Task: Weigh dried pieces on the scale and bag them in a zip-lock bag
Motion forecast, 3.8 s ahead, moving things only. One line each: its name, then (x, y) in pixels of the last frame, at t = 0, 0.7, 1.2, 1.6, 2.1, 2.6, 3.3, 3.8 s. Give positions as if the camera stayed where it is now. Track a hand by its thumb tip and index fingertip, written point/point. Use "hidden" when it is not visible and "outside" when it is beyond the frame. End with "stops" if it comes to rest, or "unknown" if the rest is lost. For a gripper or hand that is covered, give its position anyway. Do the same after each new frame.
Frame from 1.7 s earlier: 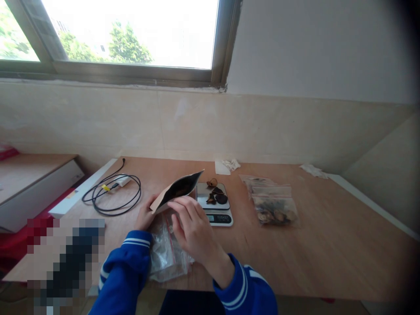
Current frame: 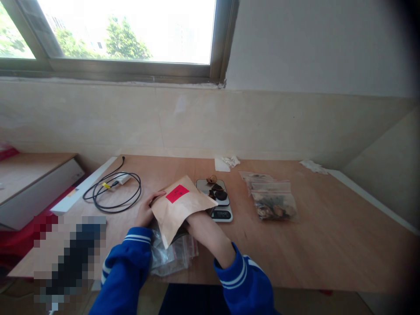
brown kraft paper pouch with red label: (180, 207) (176, 198) (168, 176) stops
small dried brown piece: hidden (202, 195) (206, 180) (208, 186) (210, 183) (211, 185) (202, 188) (201, 190)
left hand: (165, 204)/(165, 195) (164, 203)/(164, 193) (162, 198)/(158, 192) stops

